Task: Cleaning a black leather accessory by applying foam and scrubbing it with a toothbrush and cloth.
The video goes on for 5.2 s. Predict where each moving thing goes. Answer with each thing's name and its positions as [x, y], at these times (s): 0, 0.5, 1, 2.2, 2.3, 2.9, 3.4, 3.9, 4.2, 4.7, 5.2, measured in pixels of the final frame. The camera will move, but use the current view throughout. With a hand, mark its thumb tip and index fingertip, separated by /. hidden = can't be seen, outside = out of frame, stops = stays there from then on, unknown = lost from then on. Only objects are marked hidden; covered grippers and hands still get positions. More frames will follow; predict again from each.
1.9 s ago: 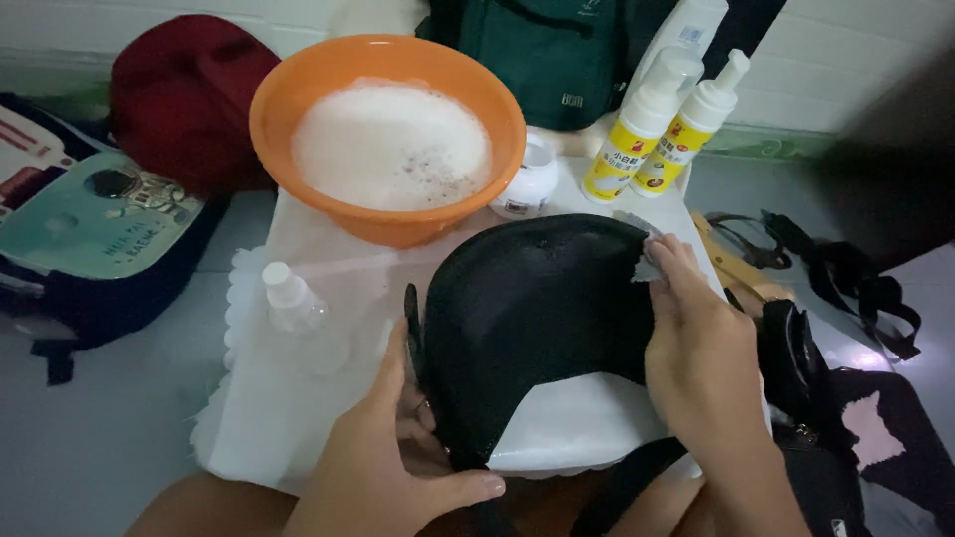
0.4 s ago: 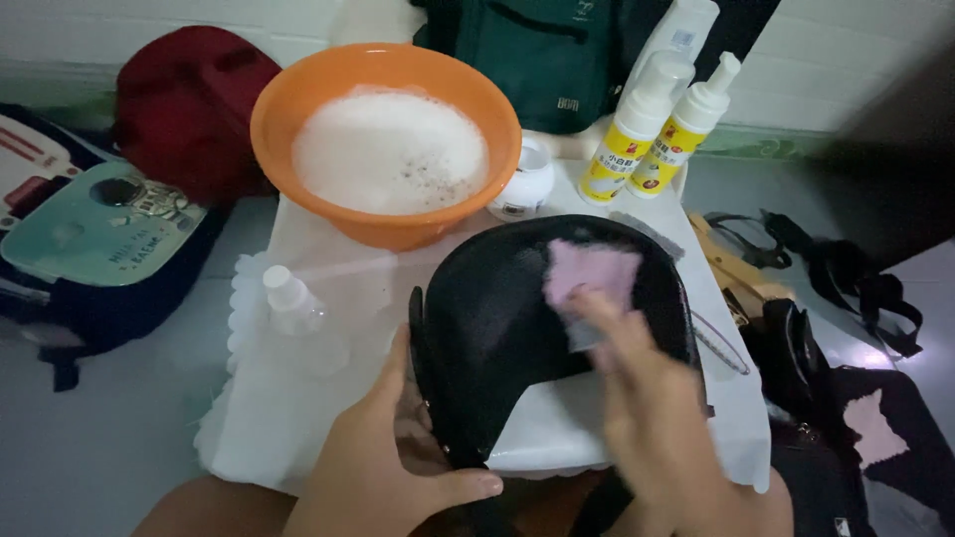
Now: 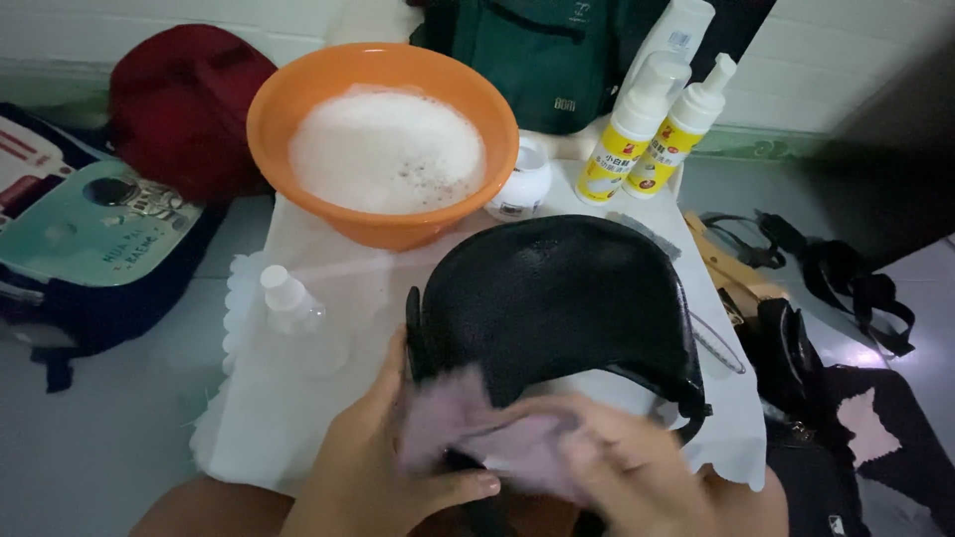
pink and grey cloth: [485, 436] [658, 270] [566, 422] [798, 318] [734, 290] [689, 421] [510, 351] [742, 274] [485, 278] [777, 274] [446, 292]
black leather handbag: [545, 306] [534, 306] [539, 304] [543, 305] [541, 304] [545, 305] [555, 303] [541, 307] [564, 305] [547, 308] [559, 298]
left hand: [483, 472]/[410, 323] [494, 481]/[395, 320] [496, 477]/[399, 314] [494, 478]/[407, 311] [494, 481]/[401, 317] [483, 486]/[403, 322] [494, 478]/[399, 306] [490, 478]/[387, 309] [498, 487]/[396, 312] [497, 474]/[388, 309] [496, 478]/[410, 328]
right hand: [583, 442]/[538, 427] [669, 333]/[649, 283] [675, 368]/[641, 359] [839, 326]/[782, 327] [742, 312]/[705, 291] [745, 397]/[719, 391] [532, 410]/[504, 387] [744, 281]/[714, 256] [498, 354]/[462, 294] [814, 265]/[767, 266] [482, 346]/[425, 320]

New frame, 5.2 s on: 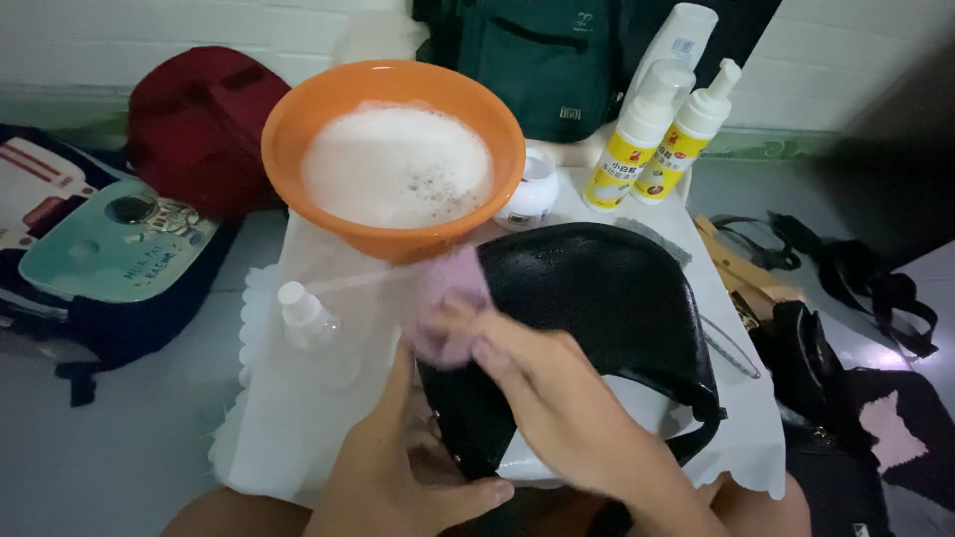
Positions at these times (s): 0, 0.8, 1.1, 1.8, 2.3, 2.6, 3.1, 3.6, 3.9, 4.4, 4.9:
pink and grey cloth: [451, 303] [602, 308] [509, 423] [612, 242] [470, 284] [472, 420] [725, 309] [537, 448] [776, 280] [494, 259] [656, 386]
black leather handbag: [564, 306] [540, 321] [544, 314] [540, 314] [568, 300] [552, 309] [549, 313] [551, 309] [550, 311] [591, 293] [552, 311]
left hand: [504, 486]/[417, 338] [499, 491]/[395, 327] [485, 488]/[411, 331] [506, 490]/[391, 332] [504, 489]/[392, 331] [489, 491]/[424, 358] [496, 497]/[394, 324] [497, 487]/[410, 337] [500, 485]/[394, 329] [505, 490]/[397, 331] [502, 482]/[404, 327]
right hand: [487, 355]/[431, 331] [579, 380]/[568, 325] [572, 408]/[537, 401] [611, 263]/[597, 223] [496, 334]/[447, 287] [552, 407]/[517, 435] [758, 338]/[719, 326] [623, 367]/[575, 370] [770, 272]/[786, 262] [522, 314]/[478, 245] [712, 363]/[666, 344]

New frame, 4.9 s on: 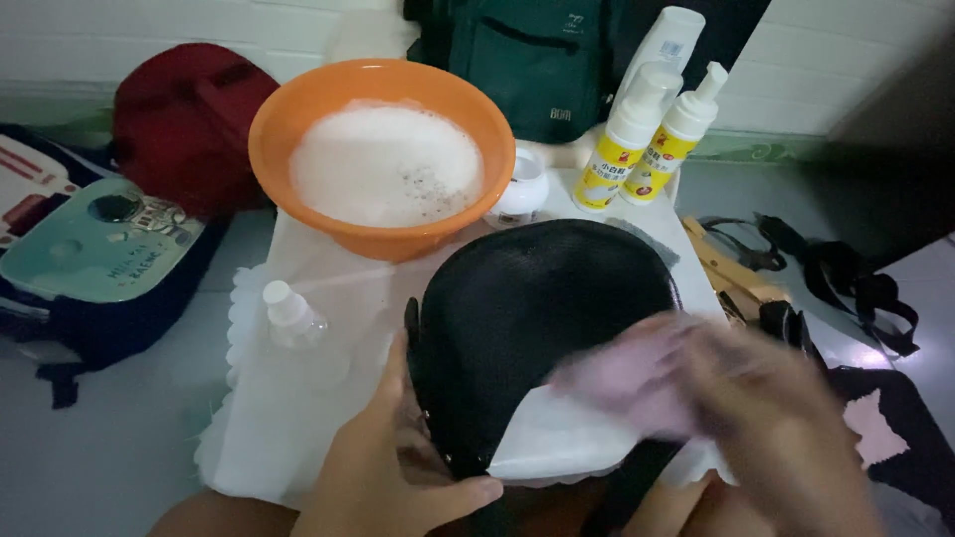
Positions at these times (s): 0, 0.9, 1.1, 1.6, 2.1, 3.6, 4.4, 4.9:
pink and grey cloth: [642, 380] [658, 310] [710, 243] [450, 291] [806, 323] [507, 452] [518, 439] [572, 238]
left hand: [489, 477]/[392, 324] [489, 483]/[416, 317] [491, 481]/[406, 316] [486, 486]/[412, 330] [486, 485]/[403, 315] [482, 475]/[435, 358] [474, 483]/[404, 327] [487, 484]/[391, 326]
right hand: [695, 357]/[651, 339] [747, 320]/[728, 305] [700, 258]/[682, 215] [473, 372]/[425, 298] [819, 347]/[799, 297] [545, 399]/[470, 408] [574, 388]/[522, 402] [569, 291]/[544, 214]

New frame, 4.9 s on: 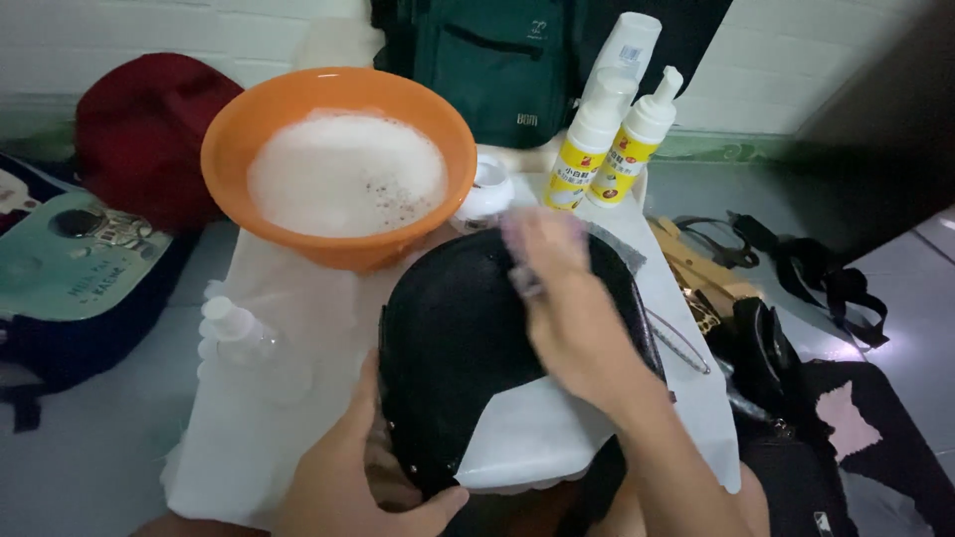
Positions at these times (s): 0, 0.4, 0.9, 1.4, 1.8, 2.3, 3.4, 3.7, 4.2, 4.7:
pink and grey cloth: [537, 246] [419, 443] [548, 252] [428, 430] [695, 272] [521, 480] outside outside outside outside
black leather handbag: [492, 319] [512, 308] [494, 318] [510, 312] [506, 314] [515, 314] [526, 341] stops
left hand: [461, 497]/[364, 338] [451, 499]/[362, 367] [458, 497]/[363, 345] [431, 443]/[384, 364] [459, 502]/[369, 345] [473, 495]/[405, 340] outside outside outside outside
right hand: [537, 298]/[508, 222] [458, 426]/[394, 415] [567, 301]/[542, 221] [500, 433]/[428, 415] [679, 290]/[657, 253] [558, 436]/[518, 442] outside outside outside outside

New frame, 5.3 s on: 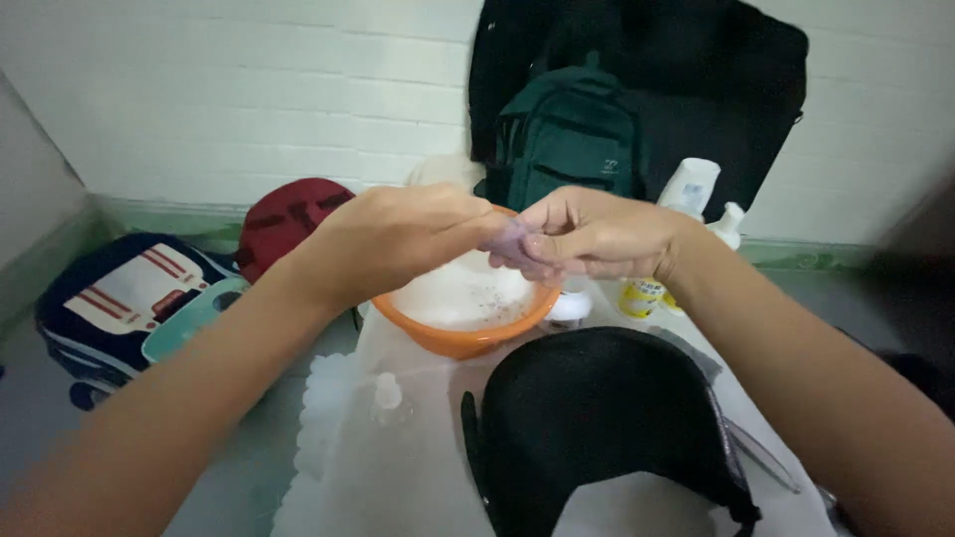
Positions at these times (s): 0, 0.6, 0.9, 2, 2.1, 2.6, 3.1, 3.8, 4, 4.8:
pink and grey cloth: [512, 242] [476, 224] [465, 229] [513, 258] [512, 260] [522, 275] [480, 233] [458, 228] [456, 229] [472, 165]
left hand: [475, 238]/[508, 222] [459, 218]/[463, 234] [456, 214]/[457, 235] [470, 239]/[510, 223] [473, 249]/[507, 238] [490, 262]/[505, 265] [469, 228]/[476, 242] [448, 212]/[456, 236] [444, 218]/[449, 230] [444, 177]/[419, 193]
right hand: [522, 245]/[520, 263] [496, 235]/[487, 225] [491, 237]/[491, 233] [525, 263]/[542, 270] [525, 277]/[536, 284] [534, 286]/[543, 296] [492, 255]/[500, 256] [488, 242]/[483, 243] [479, 238]/[478, 239] [658, 289]/[627, 250]

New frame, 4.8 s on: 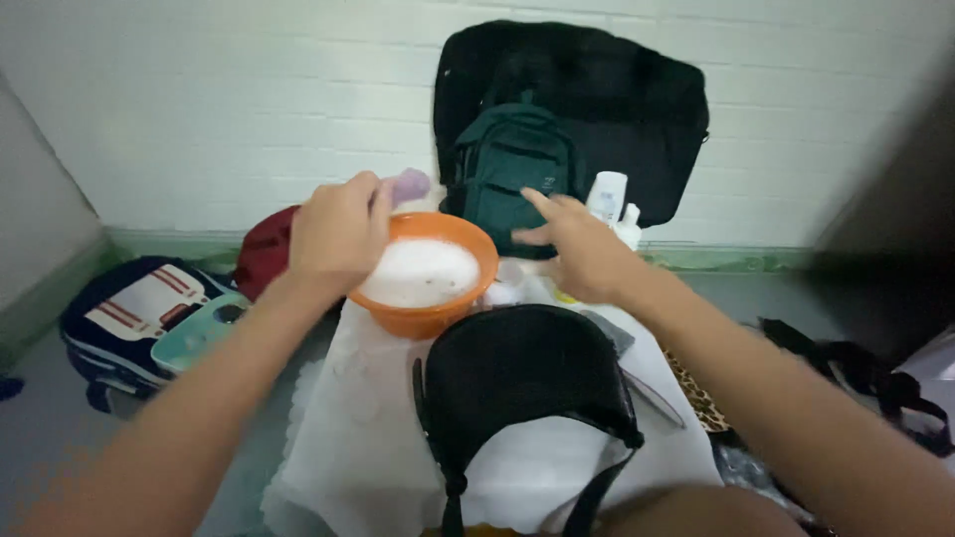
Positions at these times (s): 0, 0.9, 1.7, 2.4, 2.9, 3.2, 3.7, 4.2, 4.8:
pink and grey cloth: [404, 188] [634, 481] [576, 523] [554, 524] [508, 535] [499, 528] [543, 505] [565, 514] [538, 492]
left hand: [385, 195]/[372, 208] outside/[626, 483] outside/[560, 528] [538, 534]/[542, 522] outside outside/[495, 510] outside/[533, 483] outside/[547, 512] [522, 509]/[529, 482]
right hand: [545, 268]/[522, 243] [638, 521]/[634, 524] outside/[594, 515] outside/[595, 501] outside/[522, 535] outside [564, 510]/[564, 486] [587, 497]/[571, 449] [549, 495]/[552, 441]

